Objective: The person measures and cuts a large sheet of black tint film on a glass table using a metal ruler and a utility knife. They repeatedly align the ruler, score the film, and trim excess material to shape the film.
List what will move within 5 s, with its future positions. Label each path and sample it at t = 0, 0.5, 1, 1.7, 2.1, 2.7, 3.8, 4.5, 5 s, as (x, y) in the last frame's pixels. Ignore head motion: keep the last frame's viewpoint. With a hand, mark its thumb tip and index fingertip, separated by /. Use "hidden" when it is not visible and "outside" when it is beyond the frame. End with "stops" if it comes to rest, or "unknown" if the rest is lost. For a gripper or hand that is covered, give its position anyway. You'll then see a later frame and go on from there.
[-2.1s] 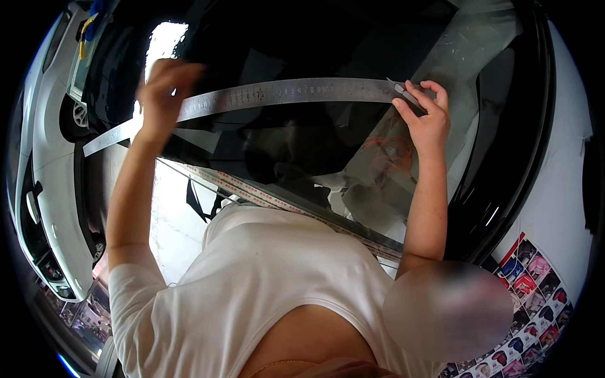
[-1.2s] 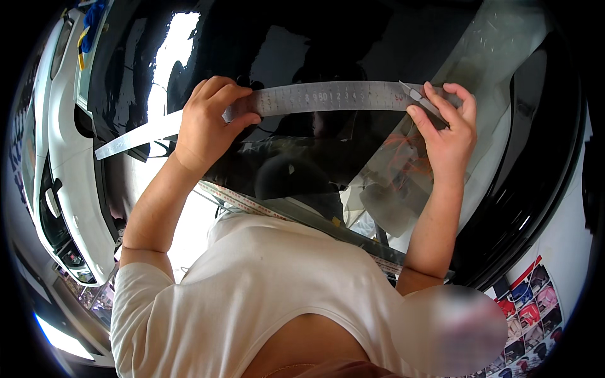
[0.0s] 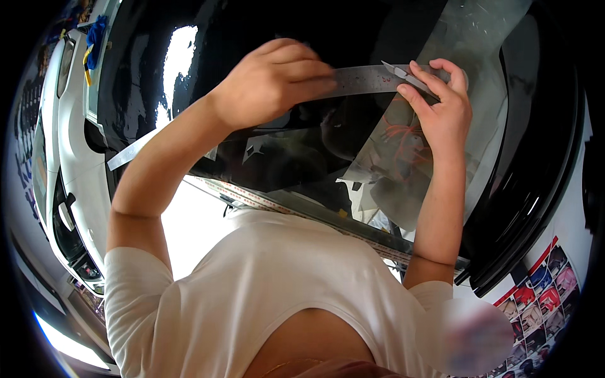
long metal ruler: (345, 81) (231, 104) (204, 100) (192, 89) (193, 87) (193, 94) (174, 113) (208, 105) (169, 138)
silver utility knife: (406, 77) (410, 67) (343, 116) (292, 50) (278, 52) (271, 62) (336, 101) (312, 327) (275, 156)
left hand: (304, 89)/(326, 82) (310, 89)/(359, 88) (266, 68)/(320, 65) (255, 37)/(298, 37) (260, 35)/(302, 33) (272, 45)/(322, 41) (246, 70)/outside (235, 78)/outside (155, 150)/(102, 85)
right hand: (403, 88)/(415, 66) (413, 85)/(425, 60) (332, 121)/(370, 97) (276, 52)/(317, 43) (260, 55)/(306, 47) (229, 87)/(275, 71) (292, 101)/(319, 120) (295, 319)/(303, 317) (250, 144)/(275, 111)

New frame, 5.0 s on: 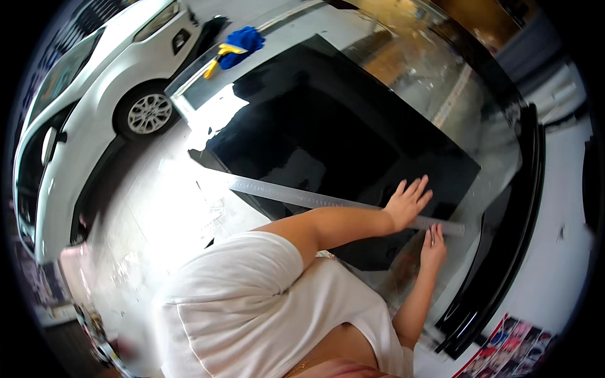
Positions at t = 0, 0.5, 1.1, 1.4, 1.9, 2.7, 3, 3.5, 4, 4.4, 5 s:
long metal ruler: (317, 201) (306, 197) (289, 178) (326, 145) (386, 137) (395, 148) (392, 147) (387, 137) (388, 135) (389, 138) (393, 128)
silver utility knife: (432, 237) (440, 241) (439, 232) (461, 258) hidden hidden hidden hidden hidden (462, 212) (472, 222)
left hand: (414, 221)/(428, 195) (184, 179)/(197, 183) (157, 135)/(161, 134) (218, 86)/(222, 86) (304, 73)/(309, 73) (361, 166)/(367, 124) (362, 165)/(367, 123) (358, 113)/(355, 105) (350, 87)/(347, 74) (341, 72)/(330, 60) (337, 62)/(332, 57)
right hand: (428, 232)/(434, 227) (436, 235)/(441, 230) (428, 236)/(440, 213) (455, 256)/(460, 248) (469, 266)/(480, 258) (445, 234)/(459, 231) (440, 235)/(454, 232) (438, 223)/(451, 219) (441, 195)/(453, 189) (454, 206)/(466, 203) (468, 214)/(477, 216)

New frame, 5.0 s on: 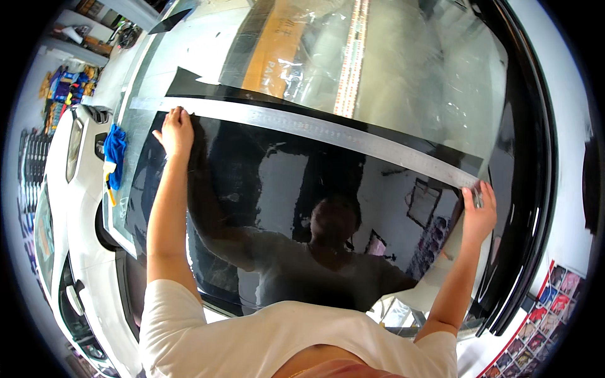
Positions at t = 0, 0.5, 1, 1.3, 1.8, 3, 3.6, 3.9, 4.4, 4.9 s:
long metal ruler: (307, 127) (313, 126) (317, 123) (312, 125) (307, 122) (340, 139) (339, 139) (339, 138) (340, 139) (306, 133)
silver utility knife: (477, 198) (492, 203) (495, 203) (497, 204) (495, 209) (478, 208) (477, 208) (478, 207) (478, 206) (485, 215)
left hand: (184, 113)/(180, 109) (204, 107)/(186, 101) unknown
right hand: (467, 190)/(483, 183) (486, 193)/(498, 190) (490, 193)/(501, 190) (491, 194)/(501, 190) (489, 198)/(500, 193) (471, 199)/(483, 192) (471, 201)/(483, 192) (471, 199)/(483, 191) (471, 199)/(484, 190) (480, 206)/(491, 193)

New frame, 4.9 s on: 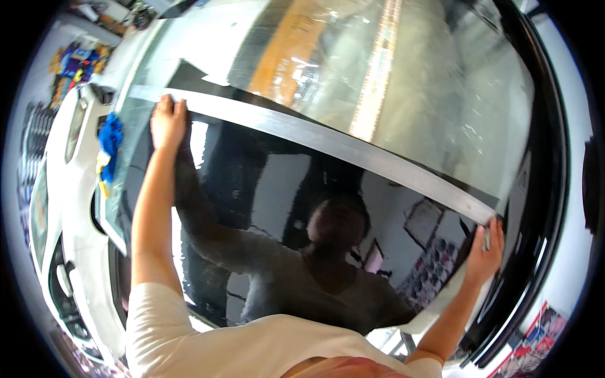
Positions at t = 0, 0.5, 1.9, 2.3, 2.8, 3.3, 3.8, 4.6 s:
long metal ruler: (317, 137) (284, 136) (293, 134) (314, 135) (325, 144) (232, 127) (235, 126) (238, 125)
silver utility knife: (487, 238) (492, 249) (486, 239) (484, 240) (473, 235) (331, 108) (174, 87) (167, 91)
left hand: (179, 101)/(167, 98) (181, 105)/(164, 99) (202, 106)/(170, 104) (209, 103)/(187, 99) (240, 120)/(204, 113) (237, 138)/(193, 111) (241, 136)/(200, 108) (236, 128)/(200, 101)
right hand: (483, 229)/(495, 217) (491, 239)/(501, 228) (483, 233)/(495, 221) (480, 232)/(493, 221) (471, 227)/(485, 217) (336, 137)/(337, 116) (181, 86)/(169, 82) (179, 90)/(168, 86)

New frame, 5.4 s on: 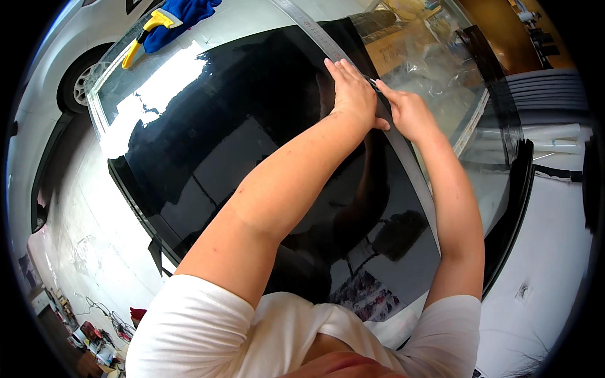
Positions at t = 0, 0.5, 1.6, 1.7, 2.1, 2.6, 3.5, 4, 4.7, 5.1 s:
long metal ruler: (388, 126) (390, 124) (425, 188) (428, 194) (428, 192) (429, 194) (448, 212) (442, 207) (445, 239) (444, 240)
silver utility knife: (376, 85) (404, 132) (418, 149) (420, 157) (433, 188) (441, 211) (445, 213) (445, 226) (450, 251) (452, 258)
left hand: (381, 127)/(355, 69) (377, 121)/(352, 65) (405, 170)/(395, 133) (407, 175)/(397, 134) (410, 177)/(398, 135) (412, 177)/(398, 138) (434, 223)/(428, 190) (430, 217)/(424, 184) stops
right hand: (395, 102)/(378, 81) (420, 155)/(407, 131) (421, 172)/(416, 152) (426, 179)/(420, 161) (443, 207)/(433, 189) (450, 227)/(443, 211) (450, 224)/(444, 211) (452, 238)/(447, 226) (456, 263)/(453, 253) (458, 271)/(456, 260)

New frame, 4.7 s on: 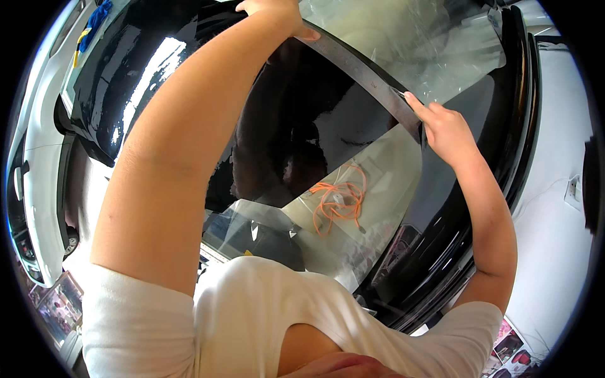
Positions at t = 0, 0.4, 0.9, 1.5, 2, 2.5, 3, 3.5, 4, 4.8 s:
long metal ruler: (326, 45) (326, 47) (323, 47) (320, 46) (323, 44) (274, 1) (268, 9) stops
silver utility knife: (403, 95) (418, 112) (424, 118) (424, 120) (439, 101) (431, 72) (473, 102) (424, 116) (413, 169) (481, 223)
narrow strip of black tint film: (340, 42) (340, 42) (340, 42) (340, 42) (340, 42) (327, 29) (398, 158) (359, 245) (344, 251) (448, 178)
left hand: (316, 38)/(278, 5) (314, 38)/(277, 5) (315, 39)/(278, 9) (316, 39)/(280, 9) (314, 38)/(282, 10) (338, 47)/(319, 12) (397, 218)/(420, 197) (313, 295)/(328, 293) (297, 304)/(305, 303) (358, 121)/(373, 99)
right hand: (431, 121)/(407, 94) (446, 139)/(423, 111) (450, 146)/(428, 119) (450, 147)/(429, 120) (449, 126)/(445, 97) (413, 95)/(435, 67) (457, 108)/(474, 97) (397, 143)/(440, 115) (394, 177)/(432, 160) (461, 226)/(495, 220)

